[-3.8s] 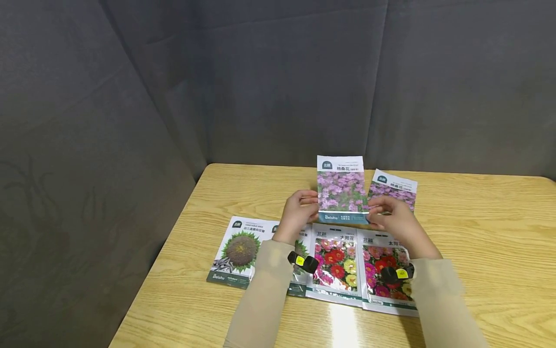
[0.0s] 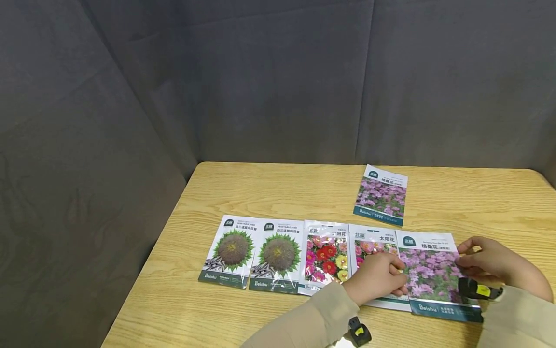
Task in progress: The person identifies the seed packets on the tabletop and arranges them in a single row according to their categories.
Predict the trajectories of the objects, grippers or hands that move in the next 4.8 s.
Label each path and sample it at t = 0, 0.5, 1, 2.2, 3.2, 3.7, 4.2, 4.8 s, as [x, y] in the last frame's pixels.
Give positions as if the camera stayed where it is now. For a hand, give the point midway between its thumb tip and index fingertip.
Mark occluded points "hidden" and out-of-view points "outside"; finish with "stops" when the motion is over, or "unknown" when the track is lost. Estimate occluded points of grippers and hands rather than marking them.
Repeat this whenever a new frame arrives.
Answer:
pink cosmos flower seed packet: [381, 195] [381, 195] [381, 195] [382, 195] [387, 195] [401, 195] [420, 202] [445, 225]
left hand: [400, 268] [400, 266] [399, 256] [363, 199] [366, 201] [372, 204] [386, 214] [407, 232]

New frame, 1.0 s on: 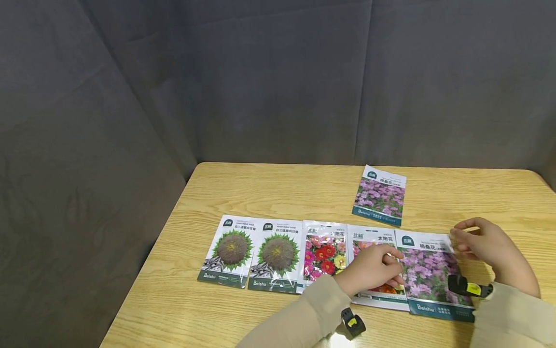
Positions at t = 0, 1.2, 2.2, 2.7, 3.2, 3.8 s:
pink cosmos flower seed packet: [380, 195] [381, 196] [385, 196] [398, 196] [417, 203] [440, 225]
left hand: [397, 256] [362, 199] [365, 201] [371, 204] [385, 214] [405, 232]

